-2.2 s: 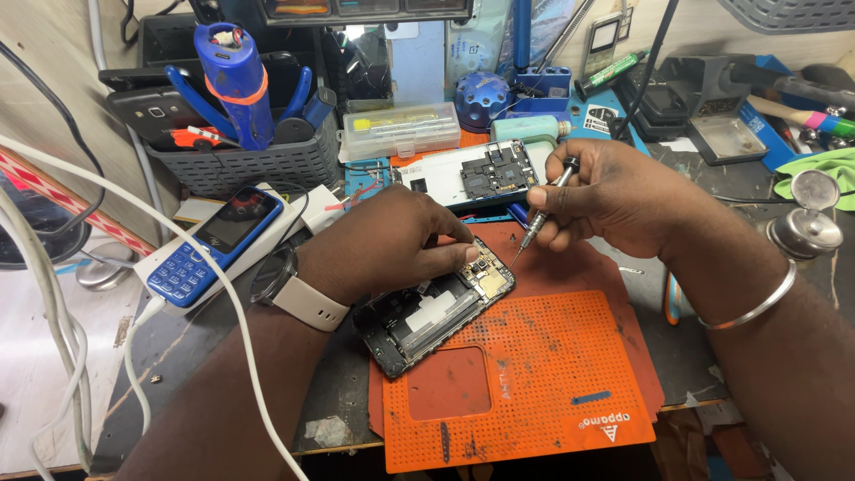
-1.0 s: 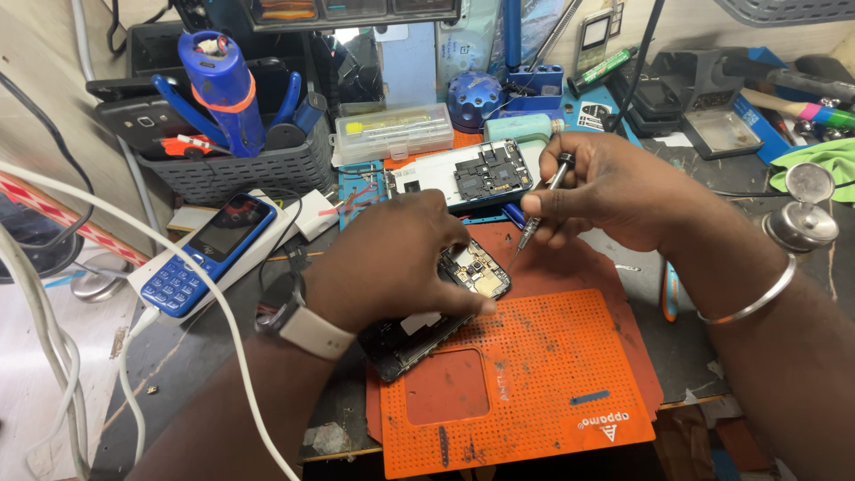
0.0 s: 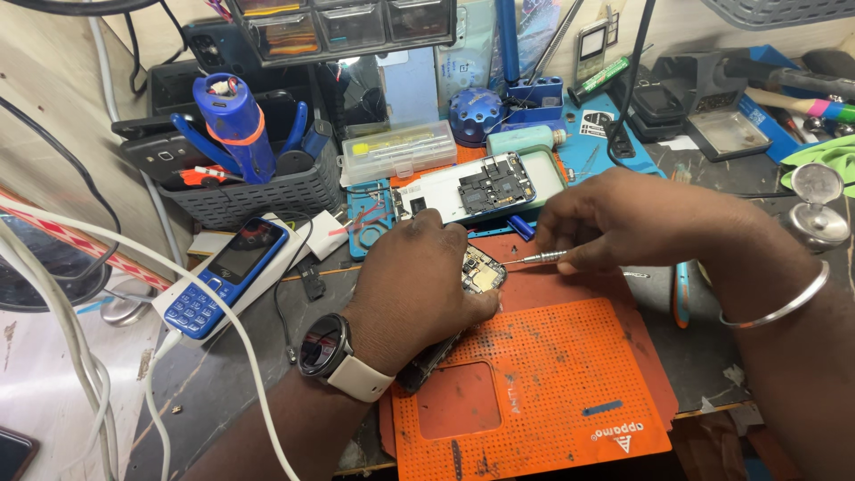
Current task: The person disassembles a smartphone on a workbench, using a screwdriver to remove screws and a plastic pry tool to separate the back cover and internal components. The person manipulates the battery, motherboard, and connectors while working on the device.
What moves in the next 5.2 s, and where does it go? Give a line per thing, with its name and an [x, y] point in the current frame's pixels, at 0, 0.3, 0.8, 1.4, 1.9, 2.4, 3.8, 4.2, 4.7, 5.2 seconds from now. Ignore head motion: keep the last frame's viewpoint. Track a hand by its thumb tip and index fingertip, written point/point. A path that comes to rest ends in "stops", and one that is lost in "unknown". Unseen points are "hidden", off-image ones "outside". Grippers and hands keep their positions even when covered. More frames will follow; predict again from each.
silver precision screwdriver: [561, 255] [562, 266] [558, 266] [556, 263] [555, 262] [557, 262] [519, 282] [510, 287] [494, 279] [529, 265]
opened black smartphone chassis: [434, 349] [434, 348] [433, 346] [435, 339] [436, 320] [432, 330] [426, 327] stops
left hand: [489, 302]/[448, 249] [489, 300]/[448, 248] [492, 302]/[447, 252] [496, 306]/[444, 256] [455, 275]/[461, 252] [479, 315]/[471, 282] [453, 269]/[468, 259] [454, 269]/[468, 258] [455, 275]/[468, 261] [451, 276]/[466, 262]
right hand: [558, 272]/[547, 250] [568, 281]/[561, 273] [574, 278]/[566, 276] [559, 270]/[552, 268] [551, 270]/[547, 265] [560, 273]/[555, 268] [504, 313]/[488, 286] [501, 312]/[486, 288] [491, 306]/[486, 280] [523, 297]/[514, 281]

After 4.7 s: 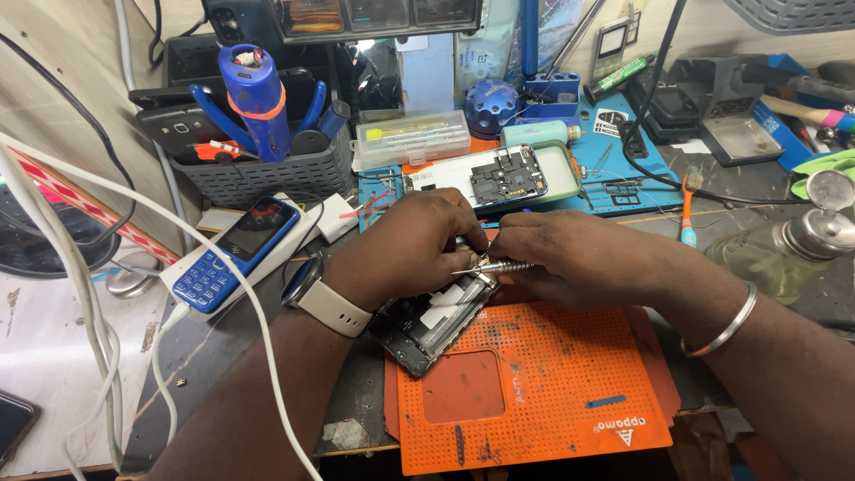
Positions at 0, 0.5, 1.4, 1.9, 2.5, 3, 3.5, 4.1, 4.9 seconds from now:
silver precision screwdriver: [508, 267] [544, 254] [567, 218] [574, 198] [552, 202] [552, 206] [565, 231] [578, 235] [585, 235]
left hand: [469, 262]/[482, 248] [465, 262]/[479, 250] [472, 254]/[474, 243] [468, 255]/[472, 243] [473, 257]/[479, 248] [471, 258]/[476, 247] [474, 258]/[474, 244] [482, 262]/[465, 240] [496, 307]/[469, 241]
right hand: [504, 293]/[499, 268] [538, 285]/[527, 269] [556, 240]/[555, 212] [573, 218]/[560, 197] [547, 220]/[543, 211] [542, 226]/[541, 213] [546, 256]/[523, 247] [549, 270]/[525, 265] [552, 271]/[529, 265]

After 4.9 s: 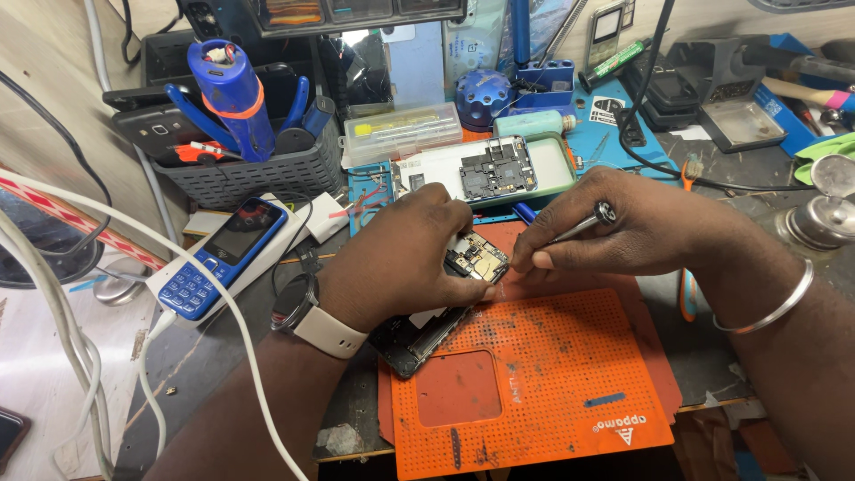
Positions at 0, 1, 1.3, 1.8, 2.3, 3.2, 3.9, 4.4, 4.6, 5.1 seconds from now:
silver precision screwdriver: [577, 230] [555, 229] [541, 242] [546, 234] [549, 237] [544, 239] stops
opened black smartphone chassis: [430, 318] [428, 327] [428, 330] [433, 337] [433, 338] [430, 336] [434, 313] stops
left hand: [488, 306]/[460, 239] [493, 298]/[475, 205] [496, 301]/[462, 200] [493, 299]/[451, 221] [495, 300]/[440, 227] [492, 291]/[445, 228] [466, 256]/[472, 226] [471, 263]/[476, 247] [463, 252]/[468, 251] [459, 265]/[462, 263]
right hand: [544, 268]/[520, 262] [524, 267]/[512, 242] [510, 289]/[496, 246] [508, 259]/[502, 239] [518, 280]/[502, 243] [515, 287]/[501, 245] [515, 278]/[494, 245] [521, 288]/[490, 241] stops

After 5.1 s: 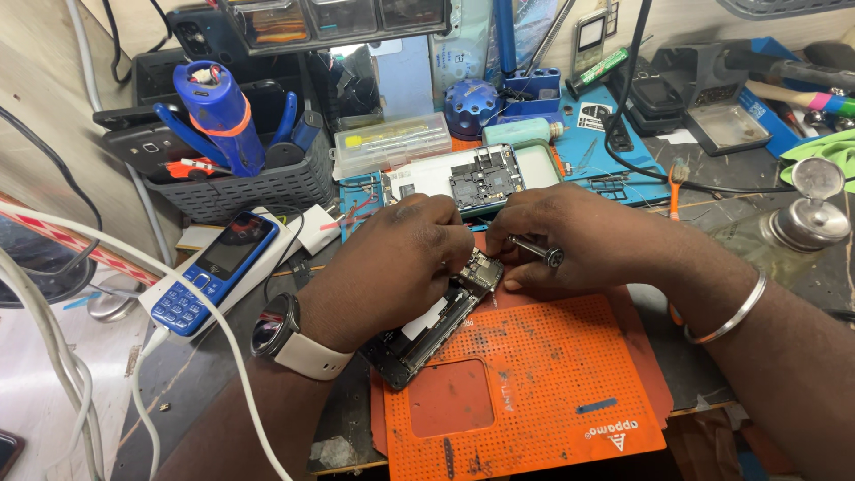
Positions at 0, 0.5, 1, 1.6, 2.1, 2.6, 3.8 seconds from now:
silver precision screwdriver: [530, 247] [528, 249] [517, 240] [521, 234] [544, 195] [516, 250] [513, 269]
phone motherboard: [478, 270] [476, 266] [467, 254] [494, 199] [461, 205] [463, 199] [477, 181]
opened black smartphone chassis: [427, 321] [427, 318] [428, 303] [426, 323] stops
left hand: [449, 271]/[452, 269] [449, 261]/[451, 255] [457, 245]/[462, 228] [467, 185]/[468, 173] [436, 223]/[444, 192] [441, 227]/[451, 168] [472, 216]/[451, 152]
right hand: [510, 294]/[486, 249] [507, 285]/[484, 251] [502, 273]/[483, 238] [500, 257]/[498, 227] [508, 201]/[506, 208] [517, 276]/[554, 257] [523, 196]/[510, 150]

